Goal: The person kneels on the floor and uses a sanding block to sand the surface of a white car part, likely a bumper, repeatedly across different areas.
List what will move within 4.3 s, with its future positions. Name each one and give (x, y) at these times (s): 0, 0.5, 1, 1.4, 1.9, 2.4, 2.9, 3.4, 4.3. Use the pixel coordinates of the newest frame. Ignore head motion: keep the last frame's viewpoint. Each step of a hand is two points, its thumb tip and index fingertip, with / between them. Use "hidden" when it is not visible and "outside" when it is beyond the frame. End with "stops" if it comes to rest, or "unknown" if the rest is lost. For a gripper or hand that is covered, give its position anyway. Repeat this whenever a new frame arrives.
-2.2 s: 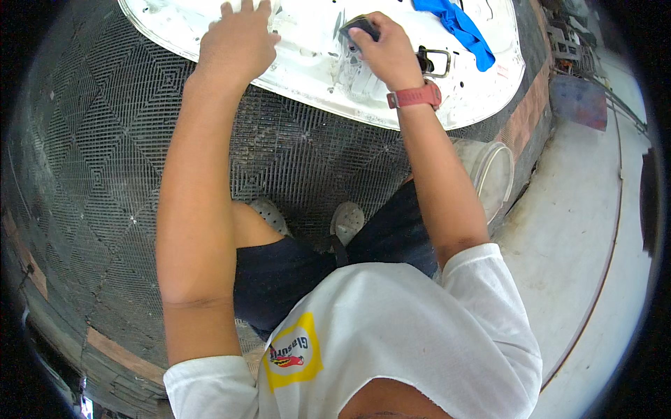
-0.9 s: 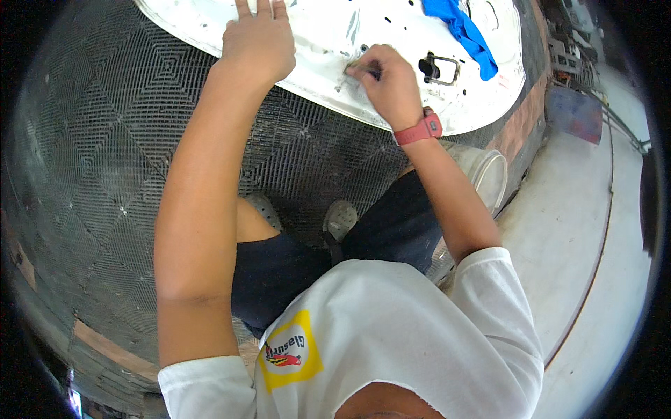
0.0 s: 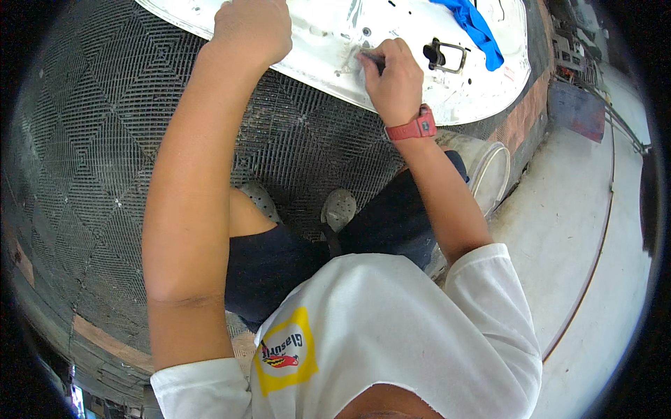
dark sandpaper sanding block: (372, 60) (362, 54) (361, 70) (378, 83) (319, 86) (348, 99) (432, 155) (464, 182) (509, 173)
left hand: (271, 13)/outside (279, 8)/outside (278, 11)/outside (273, 15)/outside (269, 22)/outside (260, 18)/outside (256, 21)/outside (331, 113)/(318, 60) (339, 122)/(331, 94)
right hand: (361, 63)/(375, 62) (368, 49)/(360, 43) (366, 68)/(362, 60) (377, 88)/(375, 76) (346, 104)/(322, 77) (359, 109)/(335, 81) (412, 127)/(389, 100) (463, 173)/(460, 166) (514, 158)/(508, 169)

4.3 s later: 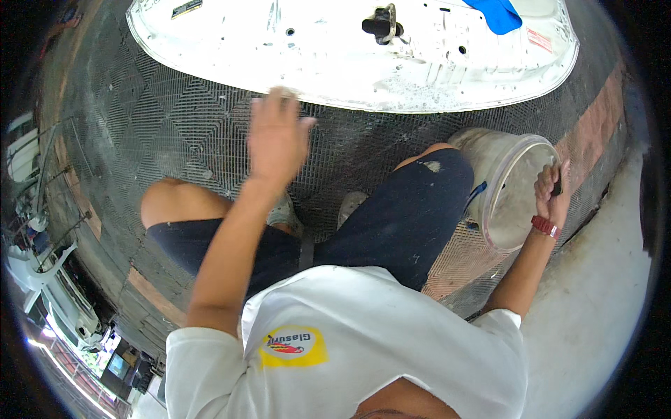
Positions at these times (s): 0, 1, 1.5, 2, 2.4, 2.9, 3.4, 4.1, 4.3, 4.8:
dark sandpaper sanding block: (557, 182) (212, 81) (175, 64) (188, 25) (204, 41) (203, 13) (189, 5) (189, 12) (178, 48) (194, 67)
left hand: (309, 119)/(294, 94) (135, 46)/(140, 41) (119, 58)/(125, 50) (120, 60)/(129, 53) (117, 55)/(124, 48) (113, 63)/(119, 55) (114, 63)/(125, 56) (128, 50)/(132, 42) (135, 42)/(138, 36) (157, 39)/(159, 28)
right hand: (563, 161)/(556, 177) (242, 91)/(216, 74) (189, 73)/(175, 59) (189, 31)/(191, 23) (199, 41)/(205, 32) (193, 26)/(206, 10) (188, 22)/(201, 4) (193, 27)/(201, 18) (187, 54)/(179, 46) (216, 81)/(198, 60)

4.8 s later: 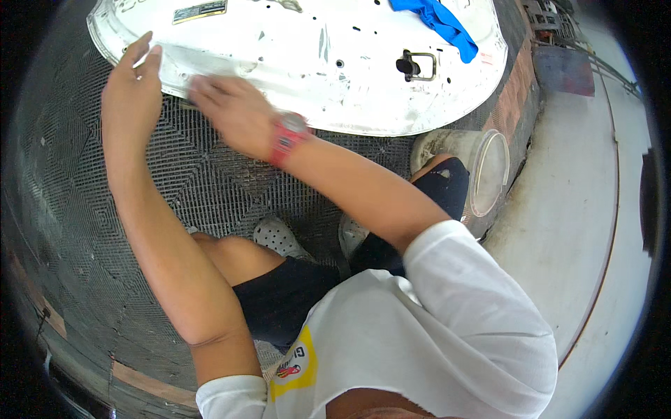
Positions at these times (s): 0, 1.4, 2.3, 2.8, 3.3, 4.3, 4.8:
dark sandpaper sanding block: (195, 97) hidden (366, 98) (332, 107) (346, 92) (359, 72) (373, 39)
left hand: (155, 49)/(147, 37) (374, 165)/(364, 128) (369, 114)/(359, 97) (333, 110)/(313, 95) (337, 100)/(317, 82) (353, 82)/(376, 55) (359, 59)/(386, 40)
right hand: (225, 115)/(201, 87) (423, 155)/(425, 158) (388, 101)/(383, 86) (346, 106)/(339, 101) (372, 81)/(377, 78) (416, 61)/(415, 49) (412, 61)/(410, 47)

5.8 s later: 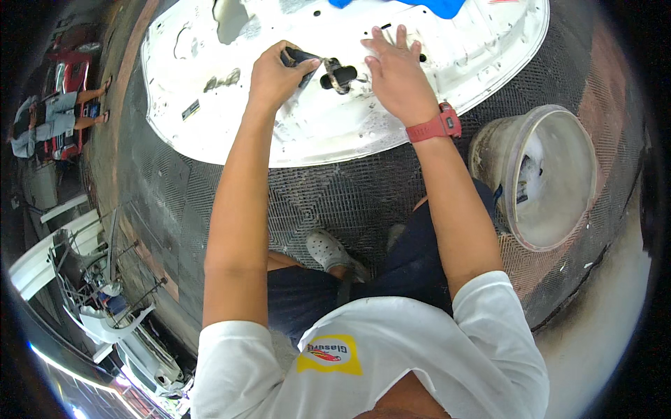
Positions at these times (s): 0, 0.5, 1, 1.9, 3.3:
dark sandpaper sanding block: (301, 64) (303, 60) (315, 110) (399, 90) (397, 65)
left hand: (324, 59)/(306, 55) (321, 65)/(299, 65) (332, 101)/(312, 104) (274, 120)/(248, 93) (286, 132)/(259, 96)
right hand: (369, 59)/(366, 42) (366, 57)/(364, 39) (365, 54)/(365, 37) (392, 106)/(385, 68) (398, 85)/(374, 60)

